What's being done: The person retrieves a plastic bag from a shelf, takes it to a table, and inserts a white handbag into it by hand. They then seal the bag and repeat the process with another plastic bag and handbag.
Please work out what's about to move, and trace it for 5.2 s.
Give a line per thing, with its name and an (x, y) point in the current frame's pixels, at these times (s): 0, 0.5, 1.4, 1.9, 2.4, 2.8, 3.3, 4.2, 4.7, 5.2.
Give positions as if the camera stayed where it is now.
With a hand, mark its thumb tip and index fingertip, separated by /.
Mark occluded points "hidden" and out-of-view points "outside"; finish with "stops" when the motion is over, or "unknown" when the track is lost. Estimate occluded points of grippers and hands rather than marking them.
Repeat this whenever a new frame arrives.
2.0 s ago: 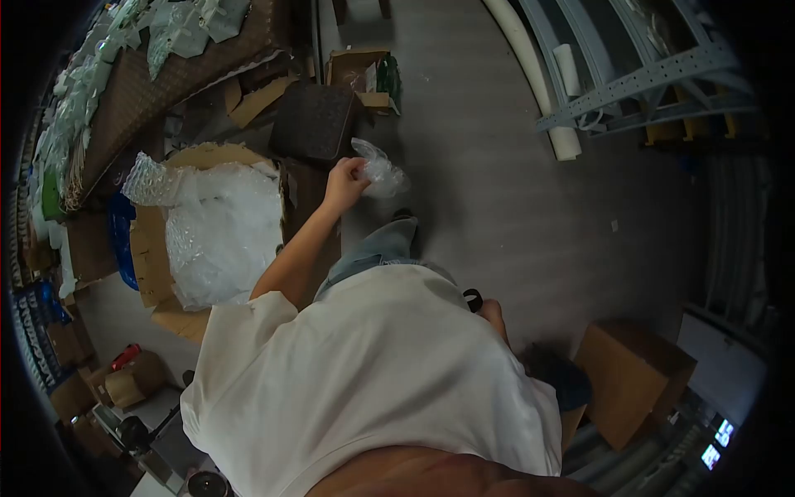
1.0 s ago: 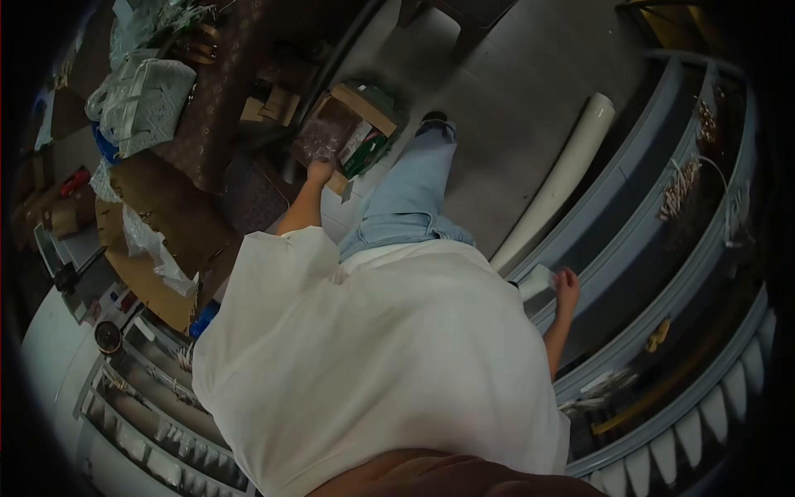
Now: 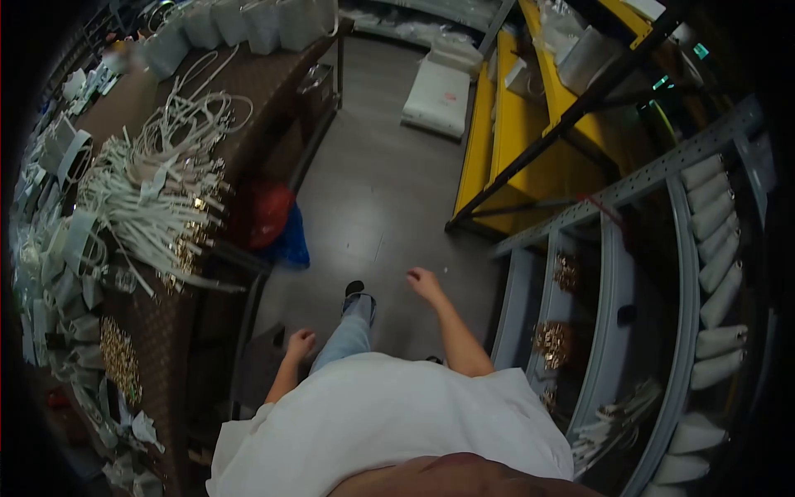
pack of clear plastic bags: hidden hidden outside outside outside outside outside (429, 25) (387, 60) (380, 151)
left hand: (313, 336)/(312, 334) (295, 186)/(298, 191) (375, 38)/(375, 41) (361, 51)/(358, 51) (374, 24)/(372, 24) outside outside (444, 28)/(440, 32) (409, 43)/(409, 50) (398, 122)/(398, 126)
right hand: (411, 279)/(411, 275) (478, 240)/(480, 243) (428, 65)/(429, 68) (458, 57)/(460, 59) outside outside outside (431, 1)/(428, 1) (403, 54)/(399, 50) (398, 133)/(393, 127)

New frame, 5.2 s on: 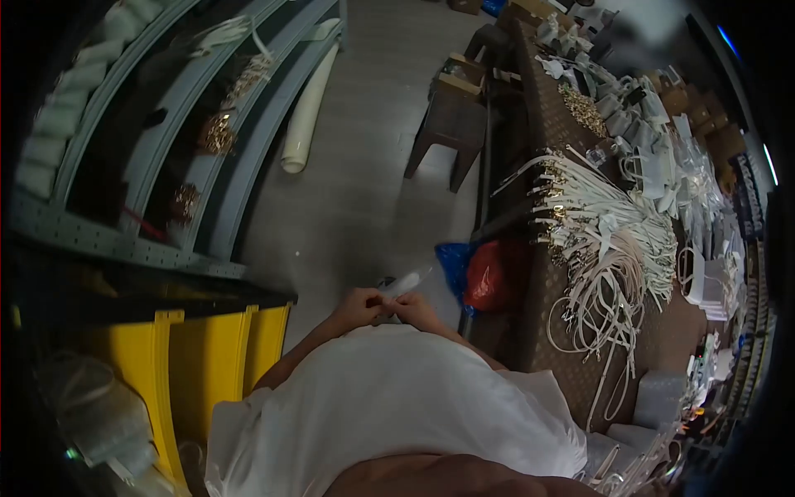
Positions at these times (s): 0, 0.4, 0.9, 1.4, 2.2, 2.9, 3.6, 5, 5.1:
pack of clear plastic bags: (402, 286) (376, 149) (391, 55) outside outside outside outside (641, 83) (648, 91)
left hand: (388, 314)/(386, 312) (340, 137)/(341, 141) (371, 25)/(372, 28) outside outside outside outside (657, 71)/(658, 70) (664, 73)/(664, 72)
right hand: (385, 300)/(392, 314) (395, 133)/(398, 144) (410, 41)/(411, 46) outside outside outside outside (641, 59)/(638, 58) (646, 65)/(644, 64)

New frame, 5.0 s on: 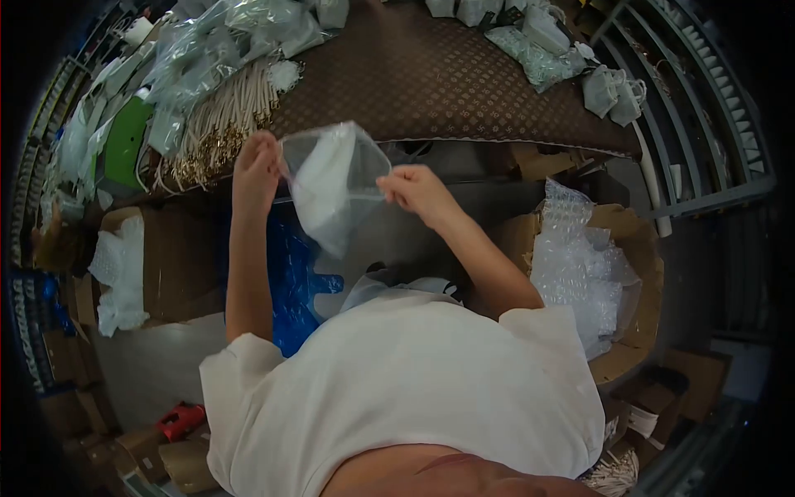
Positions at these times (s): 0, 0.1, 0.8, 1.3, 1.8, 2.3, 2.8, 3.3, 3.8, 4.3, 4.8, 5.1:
pack of clear plastic bags: (330, 181) (335, 119) (418, 69) (411, 66) (401, 36) stops
clear zip plastic bag: hidden hidden hidden hidden (506, 46) (474, 43) (469, 63) (474, 68) (502, 57) (502, 47) (487, 50) (489, 39)
small white handbag: (601, 91) (601, 91) (601, 91) (601, 91) (601, 91) (601, 91) (601, 91) (601, 91) (601, 91) (601, 91) (588, 82) (516, 73)
left hand: (275, 146)/(275, 141) (300, 58)/(302, 53) (450, 57)/(448, 54) (444, 88)/(421, 64) (479, 33)/(462, 10) (462, 46)/(457, 49) (486, 70)/(481, 61) (459, 76)/(459, 77) (475, 51)/(473, 52) (475, 11)/(472, 15) (476, 28)/(470, 30) (488, 30)/(482, 33)
right hand: (380, 181)/(389, 197) (389, 108)/(395, 124) (461, 74)/(460, 71) (463, 65)/(464, 67) (531, 34)/(533, 38) (504, 58)/(498, 54) (489, 78)/(489, 82) (501, 89)/(504, 94) (523, 56)/(527, 52) (595, 67)/(596, 65) (604, 88)/(600, 88) (539, 78)/(535, 83)

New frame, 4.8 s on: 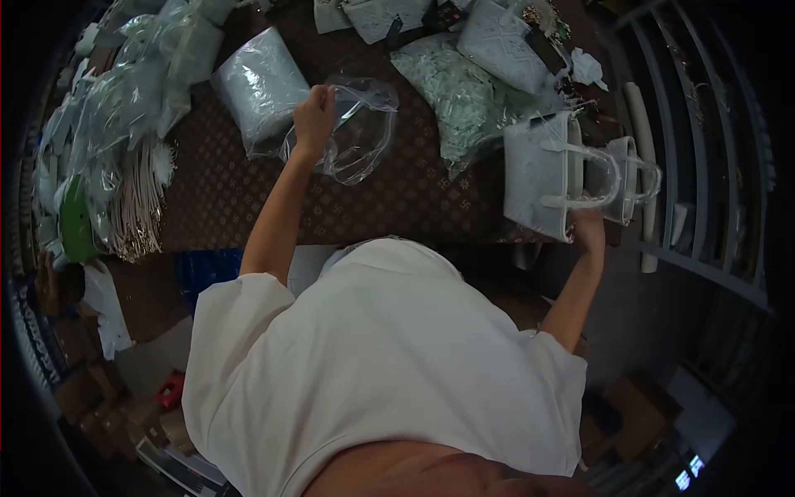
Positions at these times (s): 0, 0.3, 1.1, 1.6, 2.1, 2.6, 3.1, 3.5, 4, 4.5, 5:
clear zip plastic bag: (352, 128) (351, 109) (318, 111) (316, 135) (328, 142) (340, 173) (329, 180) (339, 195) (342, 182) (312, 185) (321, 182)
small white handbag: (542, 174) (392, 173) (368, 137) (350, 144) (343, 164) (340, 178) (334, 188) (343, 193) (338, 187) (313, 192) (321, 187)
left hand: (333, 89)/(327, 92) (348, 94)/(343, 96) (335, 173)/(331, 169) (346, 187)/(350, 178) (300, 199)/(292, 189) (316, 250)/(316, 250) (252, 205)/(259, 211) (257, 212)/(263, 201) (252, 213)/(262, 200) (390, 172)/(387, 146) (434, 155)/(434, 150)
right hand: (567, 196)/(565, 186) (431, 183)/(426, 185) (398, 137)/(385, 135) (345, 212)/(346, 211) (397, 146)/(385, 130) (415, 195)/(410, 185) (418, 140)/(416, 132) (423, 162)/(431, 151) (460, 153)/(454, 136) (443, 150)/(442, 147) (449, 151)/(449, 146)

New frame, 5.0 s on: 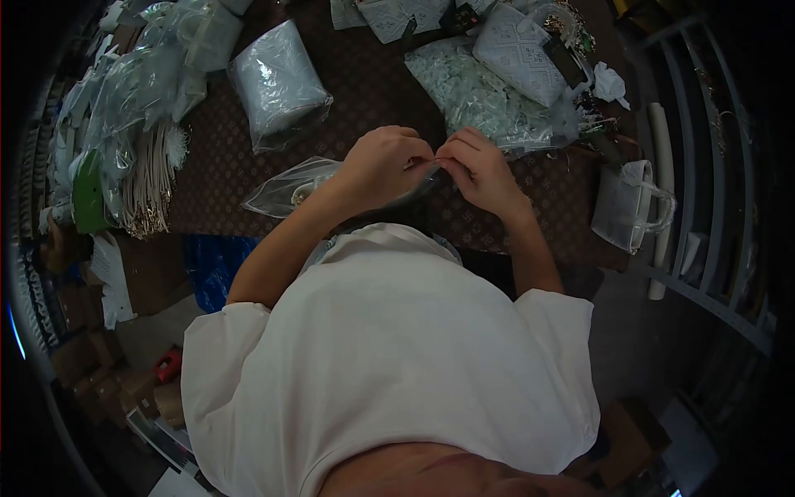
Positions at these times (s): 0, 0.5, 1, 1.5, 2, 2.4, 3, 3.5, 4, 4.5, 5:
clear zip plastic bag: (311, 186) (316, 183) (314, 190) (350, 182) (343, 183) (256, 169) (175, 130) stops
small white handbag: (311, 191) (316, 189) (312, 192) (347, 187) (344, 188) (261, 178) (177, 131) (182, 136) stops
clear zip plastic bag: hidden hidden hidden hidden hidden hidden hidden hidden (279, 107) (307, 122) (393, 145)
left hand: (426, 167)/(428, 161) (405, 169)/(409, 162) (410, 174)/(412, 167) (275, 204)/(276, 198) (269, 213)/(263, 190) (209, 199)/(213, 193) (177, 148)/(163, 160) (287, 107)/(287, 102) (300, 149)/(302, 145) (279, 56)/(280, 66) (310, 76)/(305, 67)
right hand: (444, 164)/(444, 158) (448, 156)/(450, 152) (443, 159)/(446, 158) (449, 145)/(451, 147) (439, 136)/(445, 139) (454, 125)/(450, 120) (430, 154)/(429, 153) (425, 172)/(426, 170) (417, 189)/(418, 185) (349, 186)/(360, 144) (455, 119)/(453, 123)

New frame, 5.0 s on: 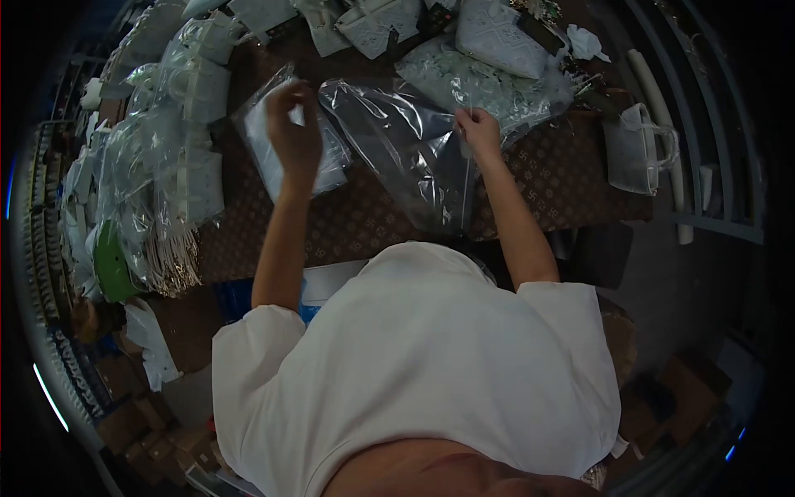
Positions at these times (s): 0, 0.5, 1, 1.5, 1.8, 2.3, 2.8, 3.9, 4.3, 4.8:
clear zip plastic bag: (407, 149) (415, 145) (411, 150) (376, 138) (407, 141) (381, 138) (380, 140) (348, 128) (349, 138) (362, 127)
small white handbag: (632, 150) (632, 150) (632, 150) (632, 150) (632, 150) (632, 150) (628, 150) (392, 140) (391, 148) (384, 163)
left hand: (321, 95)/(314, 88) (418, 185)/(416, 156) (413, 169)/(415, 173) (323, 121)/(330, 127) (368, 160)/(365, 158) (313, 77)/(321, 82) (374, 111)/(369, 110) (347, 183)/(342, 177) (362, 164)/(362, 147) (347, 195)/(334, 188)
right hand: (458, 112)/(457, 115) (448, 164)/(449, 169) (413, 166)/(415, 167) (433, 173)/(441, 174) (468, 110)/(473, 101) (469, 208)/(474, 192) (640, 166)/(641, 162) (420, 157)/(417, 147) (390, 204)/(386, 202) (436, 127)/(430, 120)

